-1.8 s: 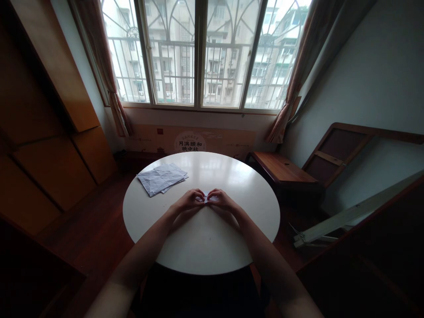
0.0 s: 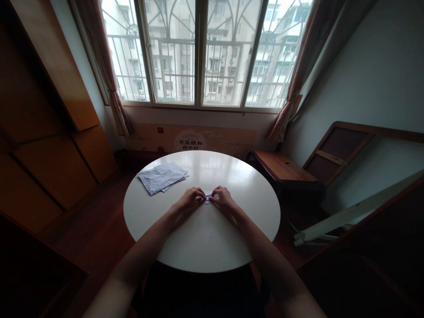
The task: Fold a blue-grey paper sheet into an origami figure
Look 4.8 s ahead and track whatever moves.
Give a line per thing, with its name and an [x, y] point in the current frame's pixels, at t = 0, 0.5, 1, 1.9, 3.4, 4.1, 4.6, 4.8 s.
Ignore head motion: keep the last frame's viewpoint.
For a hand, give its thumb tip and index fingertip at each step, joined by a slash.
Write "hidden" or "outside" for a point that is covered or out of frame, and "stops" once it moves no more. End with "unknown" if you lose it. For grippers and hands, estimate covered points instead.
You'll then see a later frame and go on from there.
small folded blue-grey origami paper: [207, 199] [208, 198] [208, 199] [209, 191] [210, 191] [210, 191] [207, 195] [208, 195]

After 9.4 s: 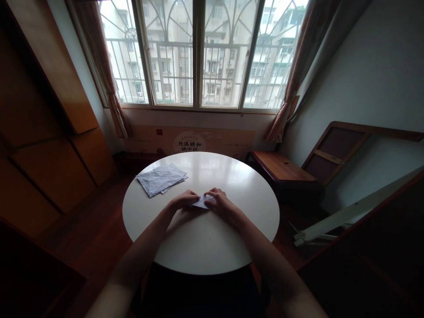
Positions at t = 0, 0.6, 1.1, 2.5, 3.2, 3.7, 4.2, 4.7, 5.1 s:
small folded blue-grey origami paper: [201, 202] [207, 201] [206, 198] stops
left hand: [201, 199]/[198, 205] [206, 205]/[209, 203] [204, 202]/[206, 201] stops

